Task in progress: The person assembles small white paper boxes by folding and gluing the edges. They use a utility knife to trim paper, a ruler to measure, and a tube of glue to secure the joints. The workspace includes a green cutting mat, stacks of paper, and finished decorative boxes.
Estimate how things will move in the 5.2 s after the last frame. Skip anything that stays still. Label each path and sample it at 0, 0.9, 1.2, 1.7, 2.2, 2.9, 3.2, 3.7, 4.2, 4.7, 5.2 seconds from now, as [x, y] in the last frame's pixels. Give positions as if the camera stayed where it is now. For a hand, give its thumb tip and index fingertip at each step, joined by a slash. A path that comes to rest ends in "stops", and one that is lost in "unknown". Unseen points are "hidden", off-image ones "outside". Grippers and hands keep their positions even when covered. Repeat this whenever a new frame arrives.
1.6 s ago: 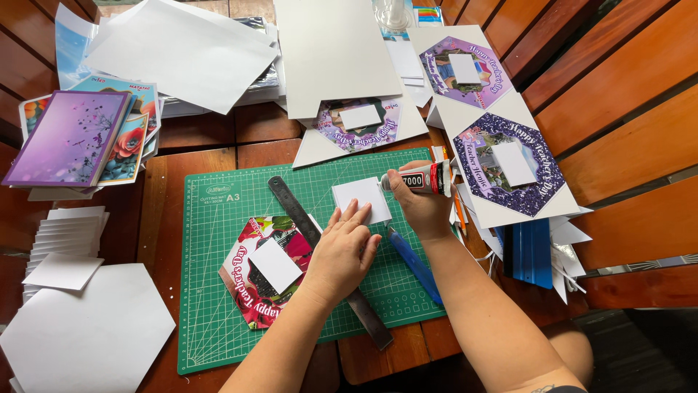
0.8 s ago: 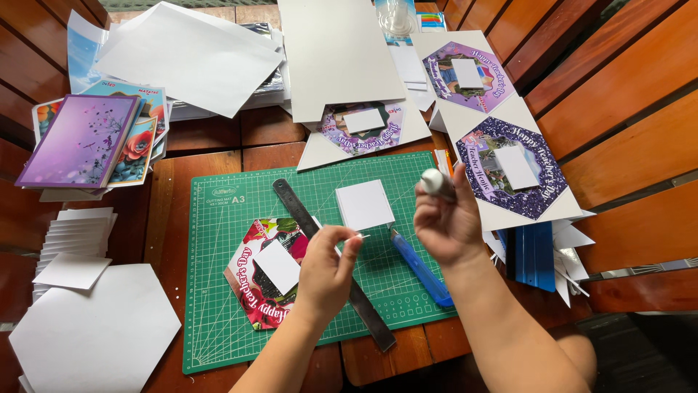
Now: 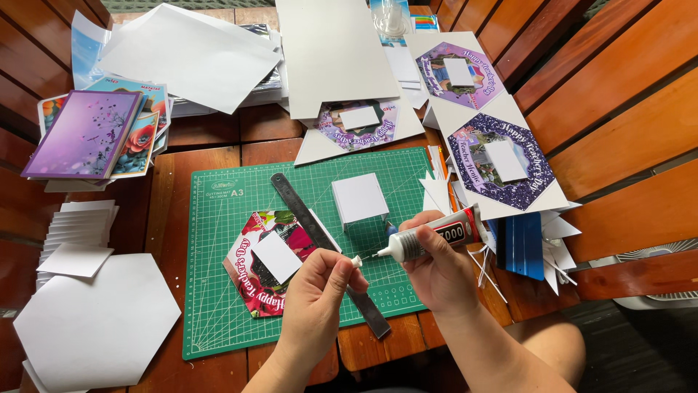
glue tube: [436, 236] [433, 237] [424, 241] [436, 236] [447, 234] [427, 240] [419, 245] [417, 246] [456, 248] [538, 256] [536, 250]
small white glue cap: [357, 262] [359, 261] [356, 262] [377, 252] [382, 249] [392, 248] [397, 247] [395, 246] [377, 263] hidden hidden
triangular white card scrap: [436, 192] [436, 192] [436, 192] [436, 192] [436, 192] [436, 192] [436, 192] [436, 192] [436, 192] [442, 194] [439, 215]
left hand: [346, 261]/[354, 272] [352, 260]/[355, 272] [351, 259]/[352, 278] [372, 249]/[376, 264] [381, 246]/[383, 261] [392, 247]/[390, 261] [396, 244]/[396, 261] [392, 246]/[394, 258] [379, 261]/[372, 265] [445, 204]/[432, 186] [440, 203]/[439, 188]
right hand: [422, 229]/[413, 229] [419, 231]/[411, 230] [415, 233]/[403, 234] [456, 229]/[427, 232] [471, 235]/[439, 234] [450, 236]/[415, 240] [442, 240]/[404, 249] [441, 241]/[405, 245] [480, 242]/[438, 245] [564, 252]/[520, 249] [562, 249]/[519, 243]

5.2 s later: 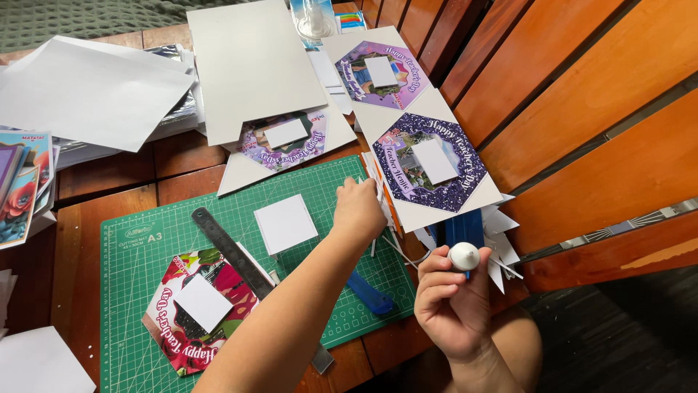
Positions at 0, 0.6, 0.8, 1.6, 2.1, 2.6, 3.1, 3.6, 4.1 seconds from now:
glue tube: [465, 257] [411, 263] [407, 267] [446, 269] [489, 269] [486, 269] [397, 270] [354, 279] [356, 282]
small white glue cap: hidden hidden [279, 272] [279, 272] [279, 272] [279, 272] [279, 272] [285, 285] [296, 306]
triangular white card scrap: [369, 230] [354, 278] [357, 285] [350, 253] [360, 226] [367, 207] stops
left hand: [376, 213]/[374, 197] [346, 266]/[354, 243] [348, 276]/[356, 247] [351, 237]/[348, 216] [373, 207]/[374, 203] [381, 200]/[361, 175] [291, 281]/[266, 290] [280, 286]/[271, 299] [292, 312]/[293, 309]
right hand: [490, 252]/[448, 251] [424, 257]/[405, 251] [409, 262]/[396, 253] [435, 289]/[428, 267] [514, 261]/[483, 253] [512, 260]/[480, 252] [421, 263]/[391, 262] [373, 269]/[352, 264] [367, 275]/[342, 272]

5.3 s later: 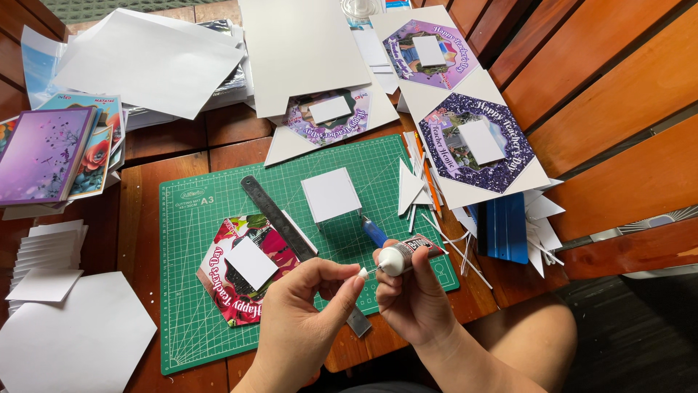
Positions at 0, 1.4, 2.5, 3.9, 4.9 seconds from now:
glue tube: [406, 255] [404, 254] [414, 246] [431, 239] [431, 239]
left hand: [361, 280]/[361, 279] [375, 263]/[360, 269] [285, 262]/[284, 259] [327, 245]/[329, 240] [424, 114]/[416, 106]
right hand: [421, 252]/[391, 247] [408, 250]/[385, 246] [409, 256]/[415, 245] [484, 185]/[482, 176] [502, 238]/[484, 231]

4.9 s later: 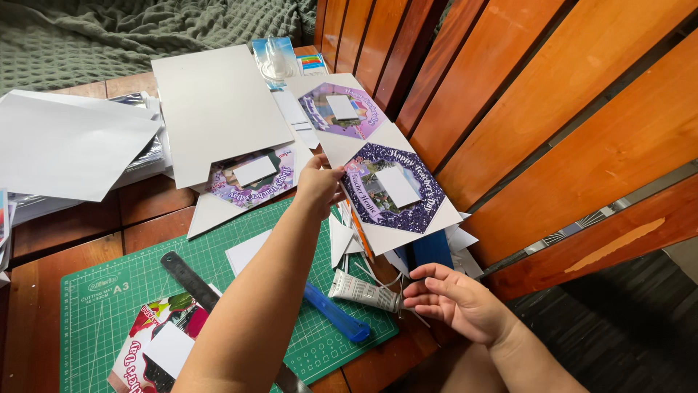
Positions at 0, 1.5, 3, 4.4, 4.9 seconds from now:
board with two purple hexagon prints: [370, 148] [349, 52] [361, 143] stops
three-sided white card box: hidden [431, 189] [395, 266] [224, 356] [163, 324]
left hand: [345, 168]/[337, 160] [304, 79]/[296, 74] [329, 183]/[324, 177] outside/[183, 377] [144, 387]/[143, 354]
right hand: [429, 278]/[414, 273] [430, 211]/[438, 165] [414, 317]/[419, 228] outside/[255, 313] [283, 345]/[271, 284]

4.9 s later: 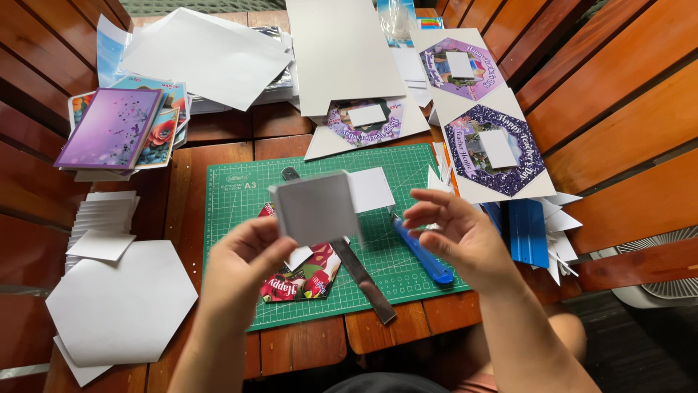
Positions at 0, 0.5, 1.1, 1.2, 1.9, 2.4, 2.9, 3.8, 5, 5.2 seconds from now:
glue tube: [452, 240] [452, 240] [452, 240] [452, 240] [452, 240] [452, 240] [452, 240] [472, 228] [454, 254] [451, 250]
white card box with square top: [371, 190] [371, 190] [356, 192] [346, 181] [208, 138] [223, 135] stops
three-sided white card box: [316, 209] [276, 220] [253, 234] [252, 244] [252, 266] [241, 260] [327, 202] [372, 189] stops
left hand: [299, 251]/[295, 229] [256, 235]/[256, 233] [232, 262]/[230, 251] [229, 270]/[227, 256] [228, 291]/[237, 275] [224, 288]/[232, 272] [307, 211]/[298, 202] [362, 200]/[346, 187] [431, 277]/[413, 264] [413, 258]/[406, 265]
right hand: [427, 243]/[411, 198] [374, 225]/[363, 166] [370, 210]/[331, 158] [360, 199]/[321, 149] [220, 161]/[202, 126] [277, 157]/[277, 131] [450, 262]/[459, 242] [464, 251]/[473, 226] [438, 241]/[433, 248] [434, 236]/[427, 247]

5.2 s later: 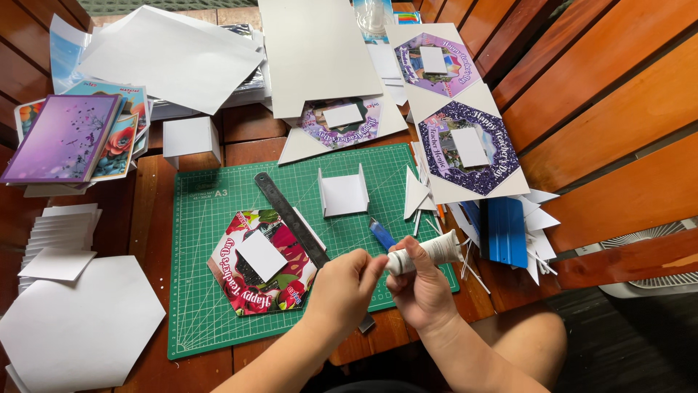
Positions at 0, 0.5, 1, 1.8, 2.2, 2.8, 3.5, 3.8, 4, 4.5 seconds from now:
glue tube: [425, 254] [443, 234] [464, 231] [467, 218] [418, 189] [366, 186] [360, 188] [359, 187] [362, 188] [367, 187]
small white glue cap: [380, 264] [375, 247] [352, 241] [312, 231] hidden hidden hidden hidden hidden hidden
three-sided white card box: [345, 193] [345, 193] [345, 193] [330, 201] [302, 248] [310, 256] stops
left hand: [386, 265]/[379, 272] [373, 244]/[371, 263] [355, 243]/[333, 236] [323, 218]/[312, 161] [265, 216]/[329, 206] [270, 218]/[323, 230] [267, 219]/[316, 234] stops
right hand: [408, 240]/[402, 251] [423, 220]/[420, 226] [452, 213]/[442, 221] [461, 204]/[443, 206] [404, 185]/[389, 181] [340, 191]/[335, 183] [329, 194]/[327, 187] [329, 195]/[325, 187] [332, 194]/[328, 185] [336, 193]/[334, 186]

